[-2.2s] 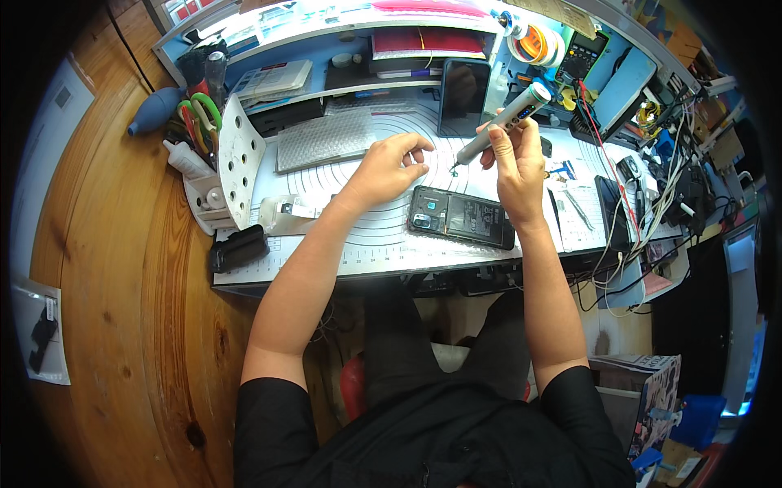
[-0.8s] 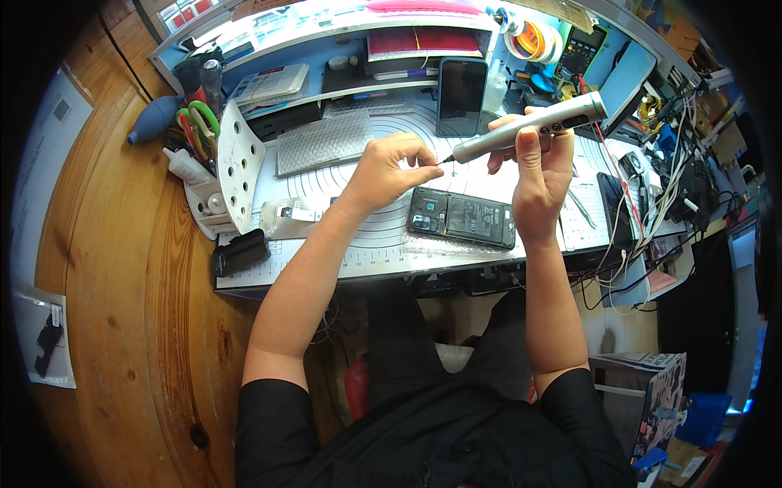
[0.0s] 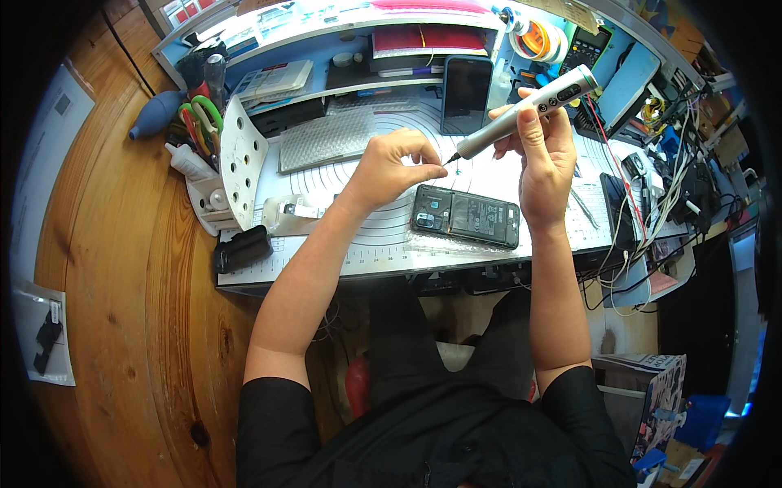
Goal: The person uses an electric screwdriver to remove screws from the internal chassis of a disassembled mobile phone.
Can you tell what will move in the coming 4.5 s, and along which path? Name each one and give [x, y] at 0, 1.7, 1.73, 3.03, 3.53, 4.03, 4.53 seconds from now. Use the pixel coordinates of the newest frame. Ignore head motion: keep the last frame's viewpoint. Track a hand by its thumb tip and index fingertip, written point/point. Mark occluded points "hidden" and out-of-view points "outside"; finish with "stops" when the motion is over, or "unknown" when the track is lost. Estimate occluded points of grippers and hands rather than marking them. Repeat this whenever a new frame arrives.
silver electric screwdriver: [524, 112] [479, 135] [478, 135] [448, 133] [497, 117] [516, 119] [527, 124]
left hand: [441, 174]/[436, 169] [370, 97]/[409, 108] [370, 97]/[409, 109] [380, 102]/[409, 114] [420, 143]/[419, 135] [441, 177]/[440, 166] [442, 183]/[439, 169]
right hand: [532, 110]/[524, 99] [458, 153]/[461, 138] [457, 153]/[460, 140] [439, 152]/[437, 134] [483, 124]/[488, 116] [509, 123]/[508, 106] [516, 129]/[519, 108]

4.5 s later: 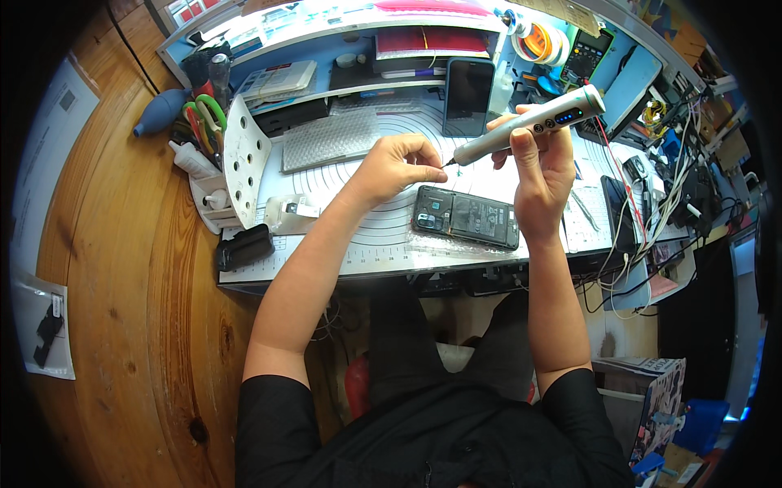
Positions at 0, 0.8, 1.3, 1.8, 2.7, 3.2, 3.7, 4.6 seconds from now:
silver electric screwdriver: [527, 126] [489, 158] [529, 142] [527, 140] [521, 138] [499, 158] [491, 160] [487, 160]
left hand: [443, 184]/[440, 170] [428, 130]/[439, 138] [440, 206]/[449, 192] [444, 206]/[437, 197] [445, 208]/[444, 197] [430, 135]/[447, 151] stops
right hand: [516, 131]/[519, 110] [467, 180]/[473, 161] [522, 143]/[523, 128] [519, 144]/[519, 126] [508, 147]/[510, 125] [476, 173]/[484, 159] [467, 178]/[474, 165] [464, 182]/[470, 163]

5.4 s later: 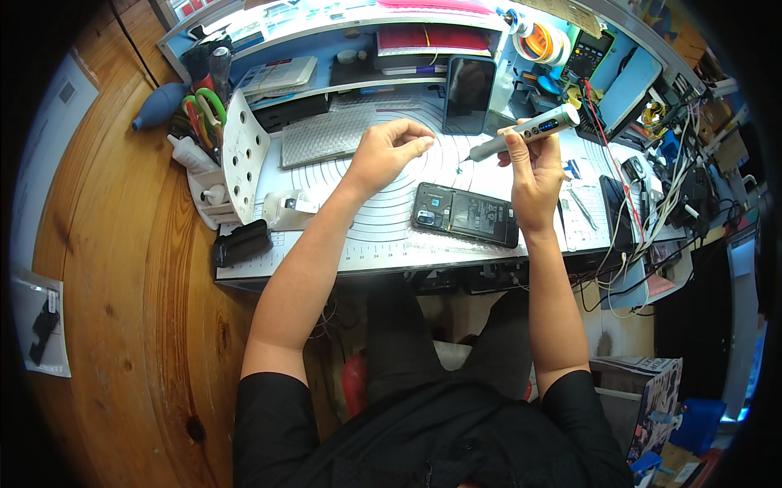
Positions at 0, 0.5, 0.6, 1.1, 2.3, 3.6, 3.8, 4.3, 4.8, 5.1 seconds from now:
silver electric screwdriver: [522, 134] [523, 135] [523, 135] [523, 136] [475, 150] [449, 146] [448, 147] [513, 122] [511, 126] [519, 127]
left hand: [429, 145]/[431, 140] [440, 174]/[444, 160] [442, 175]/[444, 162] [440, 175]/[438, 169] [405, 108]/[423, 119] [405, 107]/[423, 121] [406, 108]/[424, 122] [416, 120]/[425, 125] [428, 144]/[429, 141] [438, 169]/[437, 158]
right hand: [511, 136]/[516, 126] [514, 136]/[518, 125] [516, 138]/[518, 123] [515, 138]/[519, 124] [451, 168]/[458, 153] [427, 172]/[435, 144] [426, 172]/[433, 144] [499, 126]/[504, 115] [499, 128]/[505, 122] [511, 130]/[514, 116]

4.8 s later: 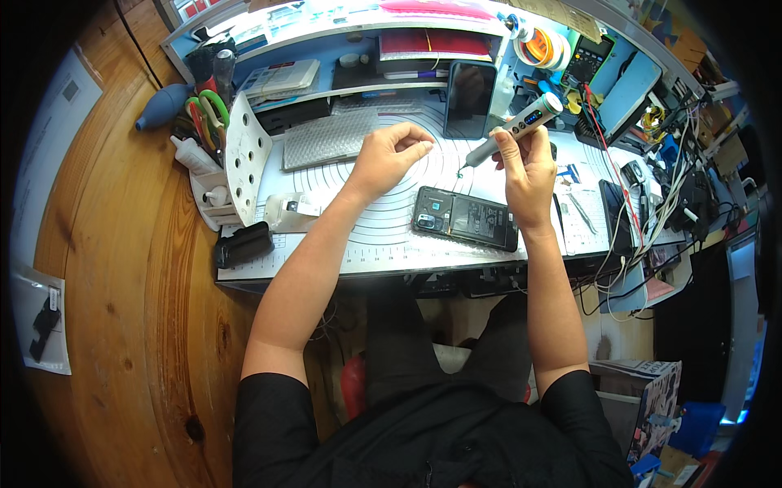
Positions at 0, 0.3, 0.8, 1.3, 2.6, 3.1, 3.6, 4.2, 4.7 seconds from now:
silver electric screwdriver: [512, 131] [520, 132] [524, 134] [518, 129] [491, 126] [492, 128] [516, 125] [524, 123] [489, 125]
left hand: [429, 148]/[430, 145] [439, 173]/[438, 162] [441, 179]/[439, 173] [442, 183]/[443, 176] [432, 152]/[431, 150] [433, 159]/[432, 155] [436, 169]/[427, 162] [438, 169]/[428, 160] [428, 133]/[437, 129]
right hand: [500, 133]/[506, 126] [512, 134]/[514, 121] [518, 137]/[520, 121] [506, 136]/[508, 120] [476, 135]/[481, 132] [477, 137]/[480, 129] [498, 133]/[503, 119] [515, 128]/[518, 106] [473, 134]/[476, 120]

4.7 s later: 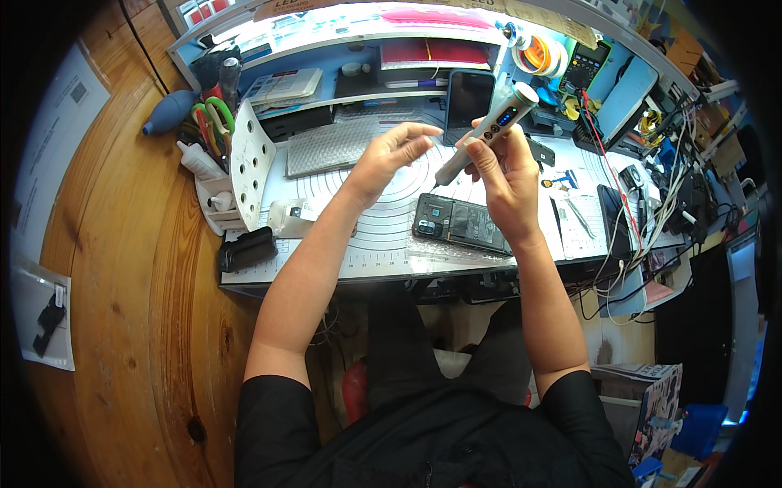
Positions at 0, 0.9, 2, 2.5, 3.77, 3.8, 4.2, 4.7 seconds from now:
silver electric screwdriver: [486, 133] [455, 132] [496, 131] [508, 129] [506, 122] [504, 121] [475, 130] [458, 128]
left hand: [428, 141]/[437, 137] [399, 117]/[424, 129] [425, 146]/[427, 140] [440, 189]/[442, 177] [440, 185]/[439, 177] [440, 184]/[440, 175] [408, 123]/[424, 134] [407, 122]/[423, 136]
right hand: [471, 142]/[474, 129] [440, 145]/[445, 138] [483, 135]/[490, 131] [498, 130]/[501, 121] [498, 126]/[497, 112] [495, 125]/[495, 112] [461, 138]/[466, 132] [445, 139]/[449, 131]

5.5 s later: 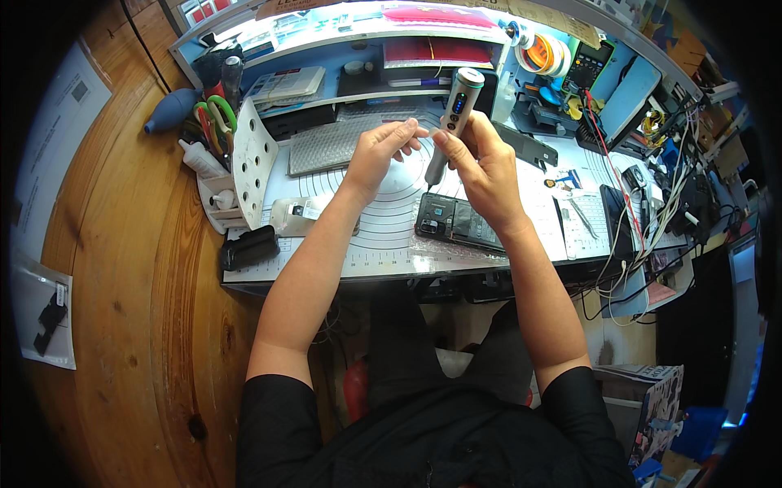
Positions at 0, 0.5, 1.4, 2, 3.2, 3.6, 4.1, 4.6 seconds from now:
silver electric screwdriver: [453, 124] [506, 119] [508, 123] [501, 120] [476, 126] [469, 125] [471, 127] [504, 126]
left hand: [410, 122]/[425, 137] [417, 132]/[427, 140] [443, 183]/[439, 179] [439, 183]/[436, 177] [424, 171]/[436, 175] [420, 165]/[434, 169] [420, 164]/[434, 168] [419, 160]/[430, 162]
right hand: [440, 136]/[445, 126] [494, 120]/[498, 118] [501, 124]/[500, 115] [489, 125]/[492, 113] [460, 134]/[466, 130] [455, 133]/[461, 128] [456, 133]/[463, 135] [488, 131]/[494, 127]

